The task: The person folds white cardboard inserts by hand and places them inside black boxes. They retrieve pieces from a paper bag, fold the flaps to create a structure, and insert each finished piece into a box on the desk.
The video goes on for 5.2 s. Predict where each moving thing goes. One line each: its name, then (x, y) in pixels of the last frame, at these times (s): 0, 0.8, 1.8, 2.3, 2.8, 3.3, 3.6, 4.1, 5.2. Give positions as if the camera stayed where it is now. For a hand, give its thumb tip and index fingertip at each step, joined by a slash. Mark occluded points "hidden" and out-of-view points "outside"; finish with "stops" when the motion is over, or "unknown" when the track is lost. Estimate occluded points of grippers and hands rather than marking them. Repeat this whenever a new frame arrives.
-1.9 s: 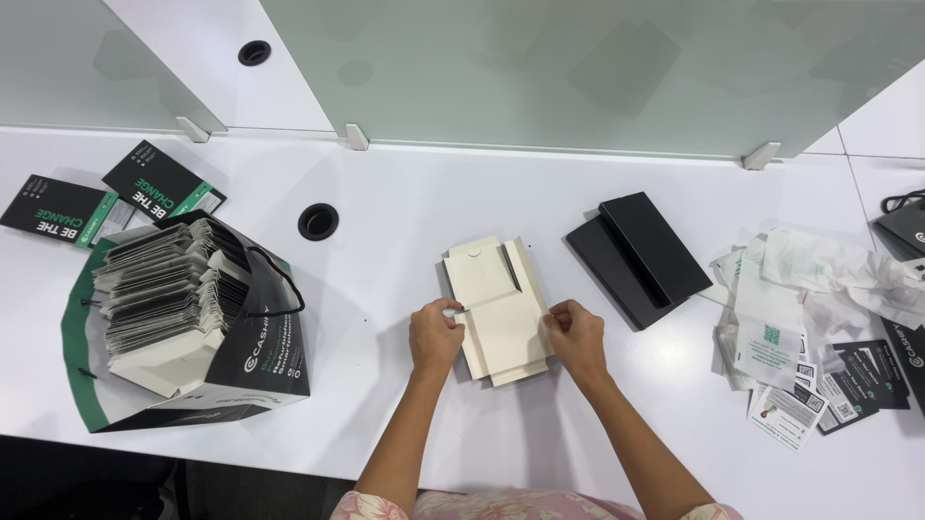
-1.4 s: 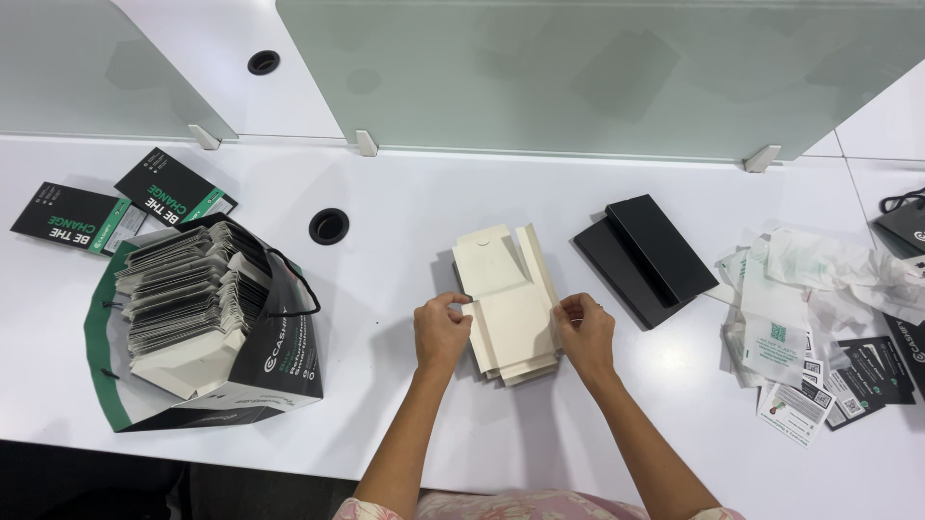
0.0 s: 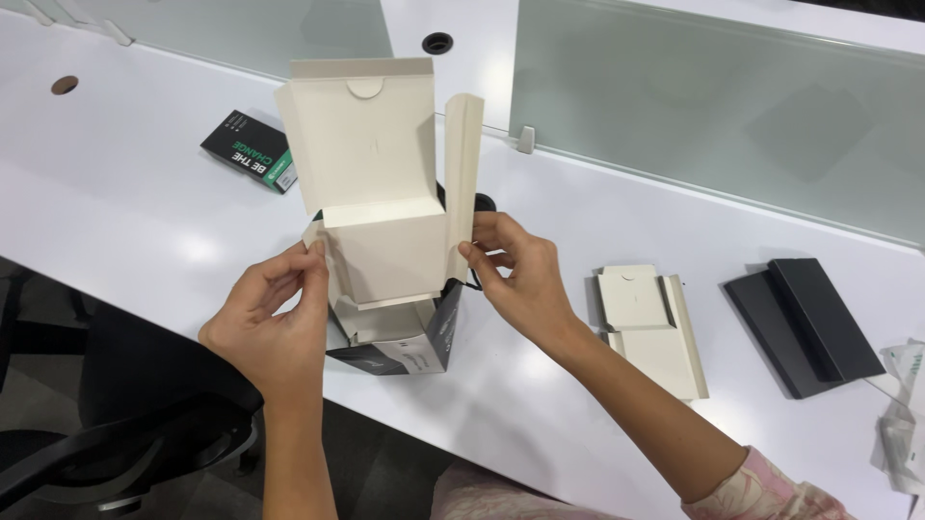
white cardboard insert: (380, 211) (364, 258) (374, 292) (388, 306) (390, 299) stops
white cardboard insert: (647, 331) (647, 331) (647, 331) (647, 331) (647, 331) (647, 331) (647, 331) (656, 311) (662, 316)
left hand: (314, 249)/(306, 251) (318, 287)/(299, 262) (359, 291)/(331, 262) (367, 307)/(348, 286) (395, 262)/(378, 246) (545, 286)/(531, 269) (582, 316)/(567, 301) (581, 335)/(570, 328) (570, 334)/(570, 326)
right hand: (465, 246)/(462, 227) (430, 283)/(436, 256) (426, 279)/(417, 266) (442, 288)/(428, 286) (475, 264)/(464, 253) (614, 304)/(612, 282) (665, 328)/(659, 309) (658, 340)/(660, 327) (665, 338)/(668, 331)

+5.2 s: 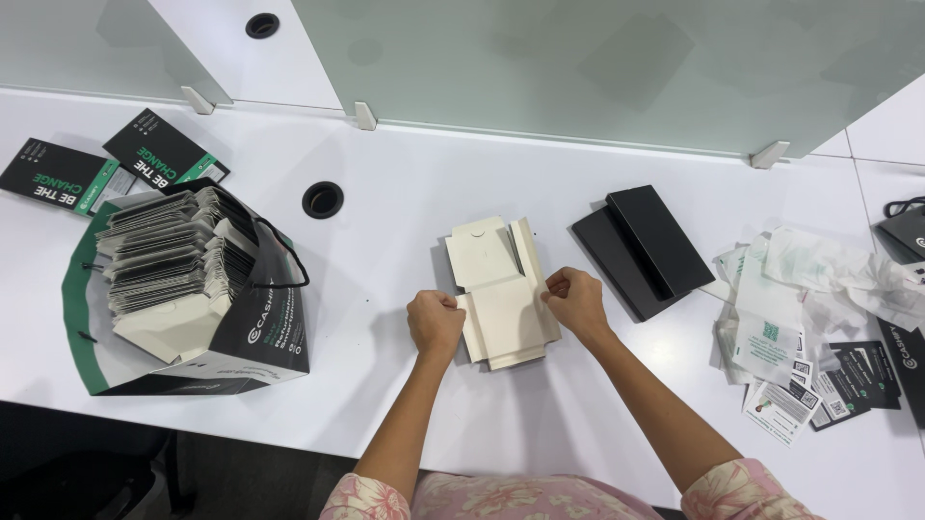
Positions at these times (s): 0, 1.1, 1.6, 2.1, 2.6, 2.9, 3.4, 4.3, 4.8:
white cardboard insert: (497, 289) (374, 244) (105, 282) (118, 315) (160, 319) (159, 339) (186, 336) (225, 334) (184, 326)
left hand: (455, 314)/(455, 306) (346, 271)/(336, 266) (84, 323)/(67, 313) (82, 350)/(65, 341) (140, 341)/(92, 315) (145, 341)/(89, 311) (166, 338)/(126, 300) (199, 347)/(172, 316) (242, 294)/(220, 274)
right hand: (546, 296)/(549, 288) (451, 243)/(460, 222) (266, 271)/(262, 244) (231, 304)/(237, 267) (241, 319)/(241, 287) (242, 313)/(222, 277) (251, 310)/(233, 293) (273, 316)/(256, 299) (322, 288)/(311, 272)

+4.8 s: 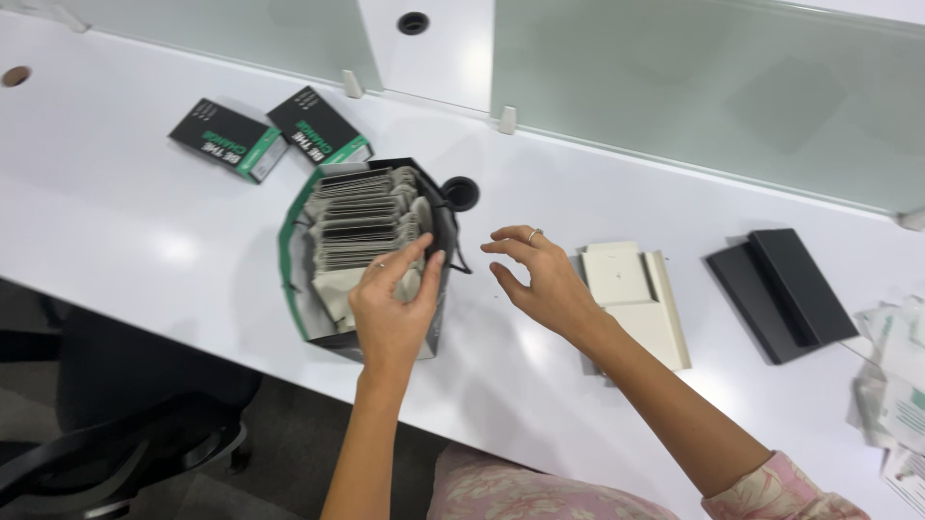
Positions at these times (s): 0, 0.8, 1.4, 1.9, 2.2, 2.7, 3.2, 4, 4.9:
white cardboard insert: (630, 305) (616, 303) (611, 296) (611, 298) (616, 297) (619, 277) (570, 226) (386, 209) (383, 271)
left hand: (437, 257)/(423, 235) (588, 314)/(571, 300) (575, 318)/(561, 303) (569, 318)/(562, 310) (572, 314)/(564, 305) (568, 296)/(558, 284) (511, 254)/(502, 240) (325, 249)/(304, 237) (332, 301)/(322, 291)
right hand: (493, 266)/(484, 250) (649, 313)/(656, 287) (649, 321)/(653, 309) (653, 323)/(656, 314) (658, 317)/(662, 311) (663, 300)/(668, 294) (622, 250)/(627, 235) (473, 238)/(478, 215) (441, 271)/(437, 229)

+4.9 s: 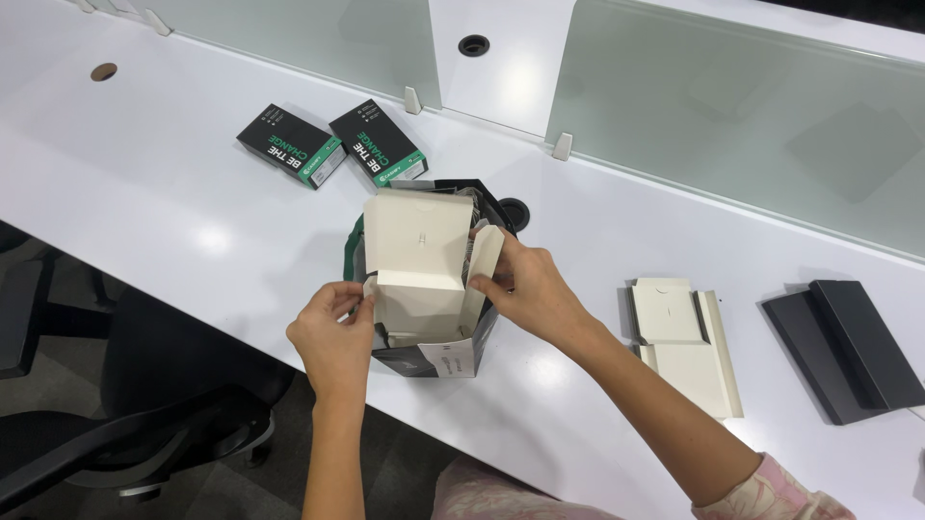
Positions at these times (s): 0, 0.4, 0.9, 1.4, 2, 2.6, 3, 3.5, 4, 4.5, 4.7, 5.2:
white cardboard insert: (422, 274) (413, 277) (426, 291) (425, 302) (432, 308) (438, 306) (441, 303) (434, 282) (431, 282) (439, 283) (454, 289) (454, 289)
left hand: (368, 300)/(360, 290) (413, 292)/(370, 224) (410, 292)/(398, 247) (407, 295)/(395, 269) (422, 299)/(412, 265) (425, 297)/(415, 281) (429, 295)/(421, 279) (448, 341)/(453, 342) (448, 339)/(450, 336) (451, 319)/(458, 325) (483, 269)/(483, 269) (583, 294)/(577, 292)
right hand: (475, 280)/(474, 239) (476, 283)/(467, 233) (482, 285)/(463, 274) (468, 279)/(459, 272) (478, 294)/(476, 290) (484, 302)/(470, 286) (480, 302)/(468, 293) (487, 327)/(480, 328) (487, 337)/(480, 330) (505, 316)/(479, 304) (536, 297)/(510, 277) (652, 300)/(650, 277)

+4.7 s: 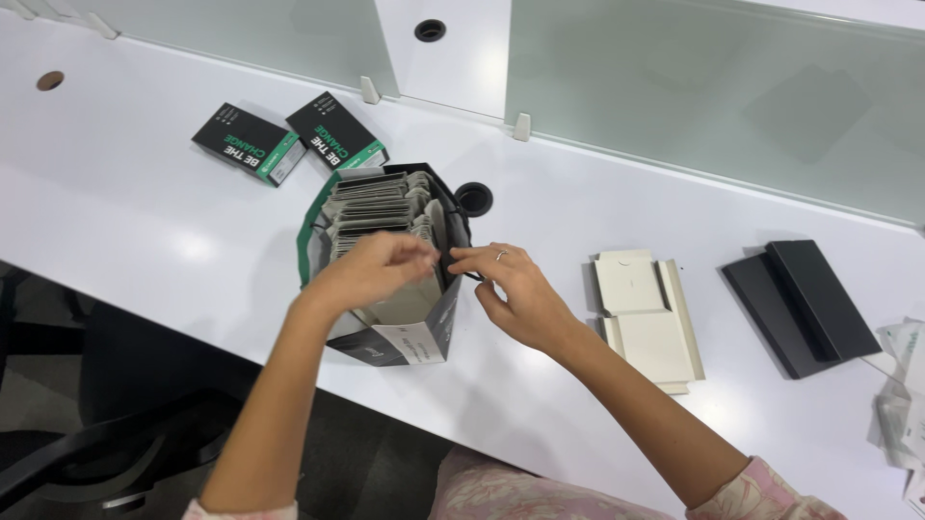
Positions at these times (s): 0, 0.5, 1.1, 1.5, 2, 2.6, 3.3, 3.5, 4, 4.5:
white cardboard insert: (640, 315) (640, 315) (640, 315) (637, 307) (634, 310) (643, 303) (597, 230) (539, 202) (360, 227) (368, 263)
left hand: (431, 263)/(434, 263) (538, 280)/(533, 278) (579, 314)/(562, 310) (579, 325)/(567, 317) (573, 329)/(568, 320) (583, 320)/(577, 312) (524, 247)/(519, 234) (459, 219)/(452, 203) (297, 246)/(284, 239) (322, 293)/(313, 277)
right hand: (483, 288)/(455, 270) (604, 281)/(602, 259) (659, 328)/(666, 317) (657, 336)/(663, 327) (660, 338)/(664, 328) (678, 327)/(680, 323) (628, 260)/(631, 248) (577, 237)/(575, 229) (438, 256)/(439, 241) (434, 278)/(434, 246)

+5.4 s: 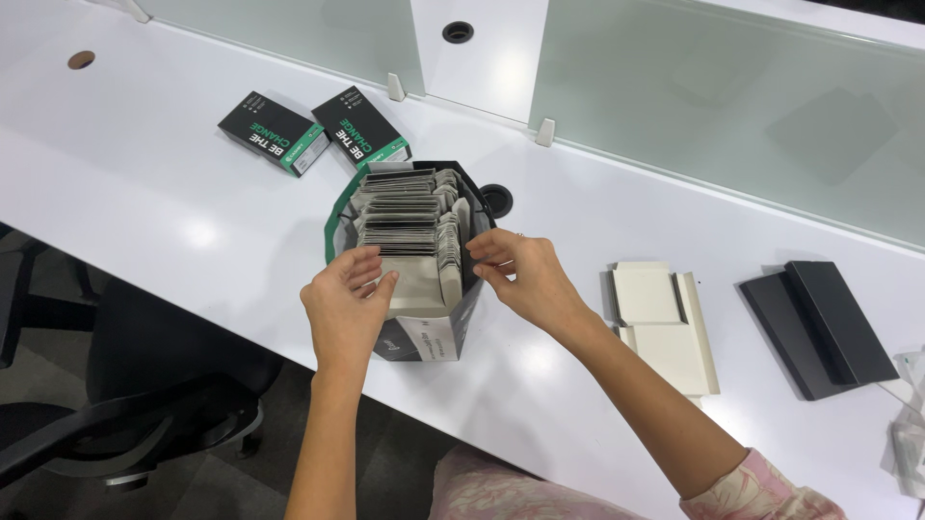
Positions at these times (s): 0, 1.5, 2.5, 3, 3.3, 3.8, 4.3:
white cardboard insert: (658, 326) (639, 319) (641, 320) (650, 290) (629, 244) (487, 189) (387, 236)
left hand: (393, 274)/(377, 248) (594, 320)/(579, 310) (596, 330)/(589, 321) (594, 299)/(585, 292) (565, 261)/(553, 251) (408, 225)/(391, 217) (336, 259)/(323, 254)
right hand: (480, 270)/(473, 251) (671, 338)/(678, 326) (679, 337)/(684, 334) (684, 302)/(691, 296) (665, 259)/(671, 252) (548, 230)/(548, 215) (459, 260)/(465, 247)

